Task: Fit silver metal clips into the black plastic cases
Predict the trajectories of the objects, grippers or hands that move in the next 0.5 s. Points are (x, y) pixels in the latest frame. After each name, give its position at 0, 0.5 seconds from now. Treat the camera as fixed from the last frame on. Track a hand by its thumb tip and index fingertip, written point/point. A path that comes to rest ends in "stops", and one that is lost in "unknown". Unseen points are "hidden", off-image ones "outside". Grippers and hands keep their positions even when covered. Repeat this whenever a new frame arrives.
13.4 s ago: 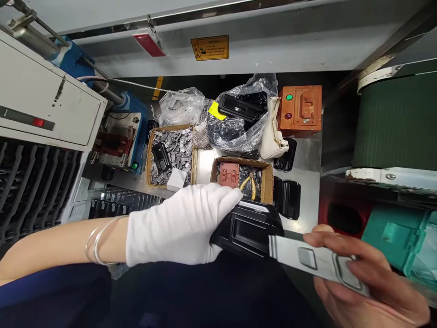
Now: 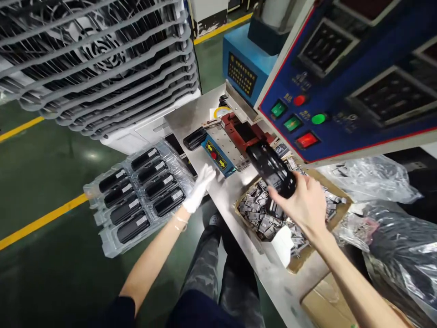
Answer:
black plastic case: (271, 169) (251, 131)
left hand: (215, 174)/(208, 163) (213, 144)/(207, 133)
right hand: (270, 186)/(291, 174) (251, 141)/(269, 132)

